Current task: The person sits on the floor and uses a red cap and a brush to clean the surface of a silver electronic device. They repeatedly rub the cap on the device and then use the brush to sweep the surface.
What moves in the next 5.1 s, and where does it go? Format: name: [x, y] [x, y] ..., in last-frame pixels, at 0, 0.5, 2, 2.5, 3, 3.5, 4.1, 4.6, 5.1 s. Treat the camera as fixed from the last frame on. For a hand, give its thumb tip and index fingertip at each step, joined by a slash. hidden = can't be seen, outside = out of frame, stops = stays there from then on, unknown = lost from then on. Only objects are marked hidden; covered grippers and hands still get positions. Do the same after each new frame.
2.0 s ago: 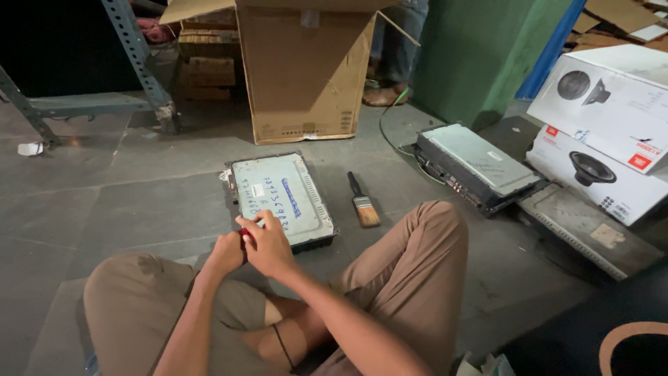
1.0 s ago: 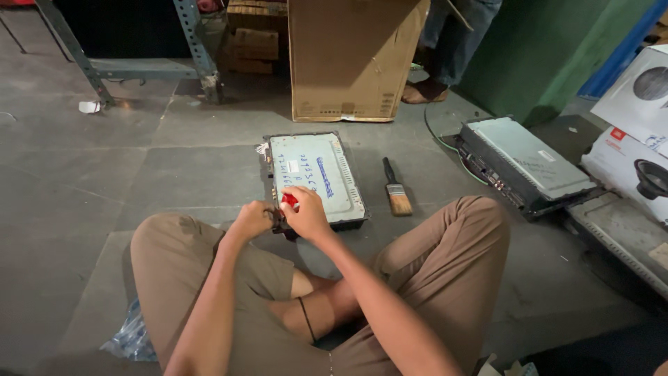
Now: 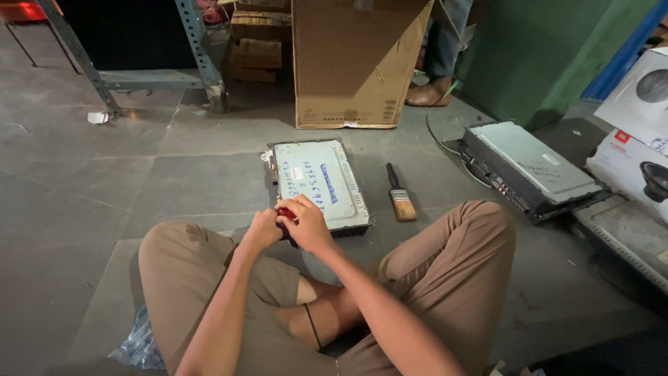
red-handled screwdriver: [285, 213] [291, 215] [302, 206] [295, 209] stops
right hand: [281, 217]/[279, 206] [293, 213]/[290, 203] [296, 208]/[298, 197] [290, 212]/[290, 201] stops

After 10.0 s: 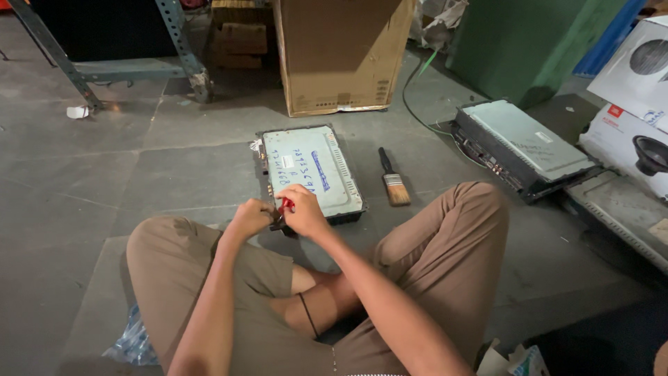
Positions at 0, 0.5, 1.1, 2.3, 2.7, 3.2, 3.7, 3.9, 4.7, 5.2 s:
silver amplifier with blue handwriting: [310, 174] [310, 174] [310, 174] [306, 178] [306, 179] [280, 178] [282, 172] [291, 169] stops
red-handled screwdriver: [287, 205] [308, 194] [323, 221] [327, 241] [327, 234] [333, 228] [338, 221] [340, 216] [335, 229] [339, 225]
left hand: [269, 217]/[275, 214] [276, 220]/[274, 218] [244, 191]/[245, 194] [279, 209]/[265, 204] [282, 208]/[266, 208] [304, 210]/[299, 212] [254, 201]/[239, 202] [252, 204]/[237, 202] [232, 199]/[233, 202] [251, 210]/[251, 220]
right hand: [289, 207]/[279, 196] [306, 195]/[306, 186] [315, 198]/[313, 206] [302, 223]/[317, 234] [306, 213]/[313, 224] [335, 182]/[340, 182] [325, 206]/[325, 209] [337, 203]/[337, 207] [315, 208]/[322, 206] [327, 206]/[337, 185]

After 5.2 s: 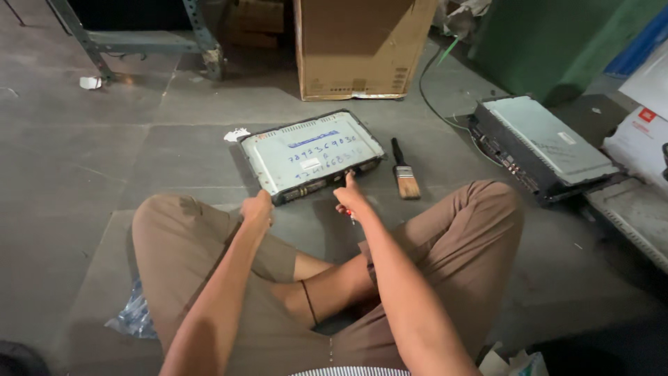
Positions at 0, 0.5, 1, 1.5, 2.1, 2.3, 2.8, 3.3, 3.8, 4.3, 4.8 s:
red-handled screwdriver: [350, 213] [333, 219] [338, 209] [331, 192] [312, 177] [306, 179] [302, 184] [301, 177] [292, 179] stops
left hand: [263, 191]/[261, 201] [269, 189]/[259, 200] [291, 201]/[290, 216] [290, 198]/[293, 212] [282, 188]/[275, 197] [289, 194]/[291, 190] [296, 195]/[293, 189] [293, 193]/[293, 189] [291, 192]/[285, 192] [297, 198]/[290, 192] [295, 197]/[291, 191]
right hand: [339, 193]/[351, 172] [318, 202]/[327, 180] [332, 192]/[334, 179] [321, 186]/[330, 185] [299, 176]/[309, 169] [295, 181]/[303, 171] [296, 183]/[295, 176] [294, 178]/[297, 165] [286, 180]/[288, 171] [291, 179]/[290, 174] [295, 182]/[288, 177]

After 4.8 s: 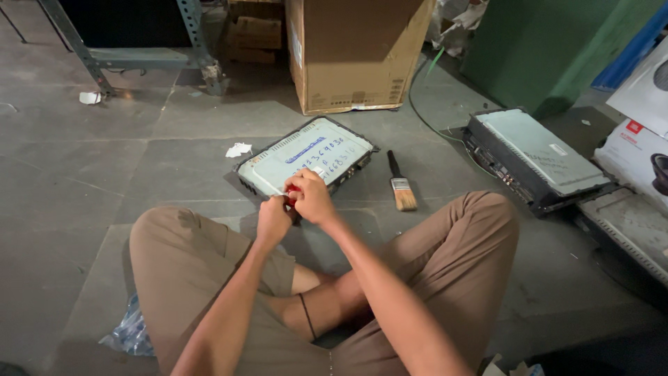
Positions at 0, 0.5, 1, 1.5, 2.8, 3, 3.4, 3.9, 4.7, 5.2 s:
right hand: [295, 193]/[287, 188] [297, 196]/[286, 190] [293, 185]/[294, 181] [284, 194]/[289, 183] [284, 192]/[299, 186] [285, 192]/[300, 186] [281, 193]/[296, 177] [282, 192]/[297, 182] [289, 186]/[299, 180] [283, 192]/[292, 184]

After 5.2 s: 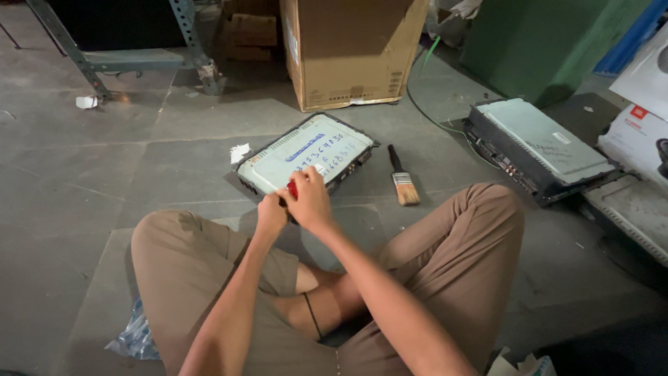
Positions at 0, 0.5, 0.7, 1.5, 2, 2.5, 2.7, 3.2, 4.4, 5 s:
right hand: [284, 191]/[293, 182] [290, 187]/[292, 180] [298, 186]/[290, 177] stops

